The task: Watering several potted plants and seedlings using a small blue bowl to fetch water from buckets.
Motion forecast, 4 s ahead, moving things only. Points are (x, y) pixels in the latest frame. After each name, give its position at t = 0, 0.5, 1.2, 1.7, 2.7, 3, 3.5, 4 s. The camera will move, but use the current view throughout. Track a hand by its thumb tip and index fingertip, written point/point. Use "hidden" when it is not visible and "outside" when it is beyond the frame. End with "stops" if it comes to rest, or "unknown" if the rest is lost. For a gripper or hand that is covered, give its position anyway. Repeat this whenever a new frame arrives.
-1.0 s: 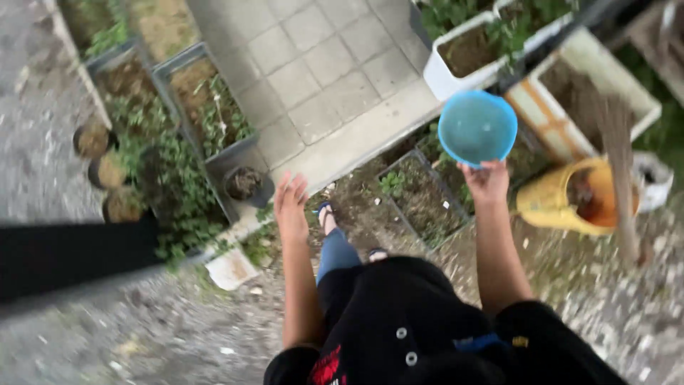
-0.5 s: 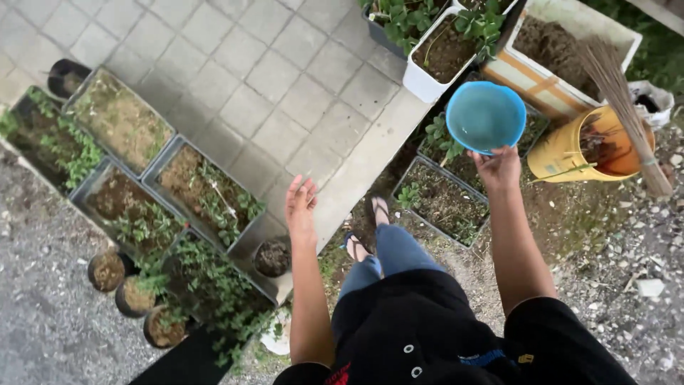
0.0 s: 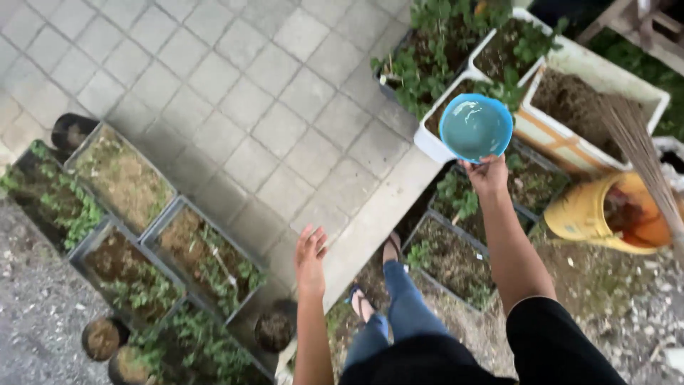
small blue plastic bowl: (476, 128) (449, 116) (458, 90) (505, 35) (468, 81) (430, 150) (456, 261) outside
left hand: (313, 237)/(311, 226) (317, 193)/(317, 185) (329, 181)/(330, 174) (329, 179)/(329, 173) (336, 180)/(337, 174) (361, 193)/(361, 181) (413, 284)/(411, 248) outside/(529, 356)
right hand: (483, 154)/(481, 140) (459, 136)/(466, 122) (467, 108)/(486, 95) (501, 46)/(530, 39) (456, 109)/(483, 89) (435, 181)/(443, 172) (462, 303)/(477, 285) outside

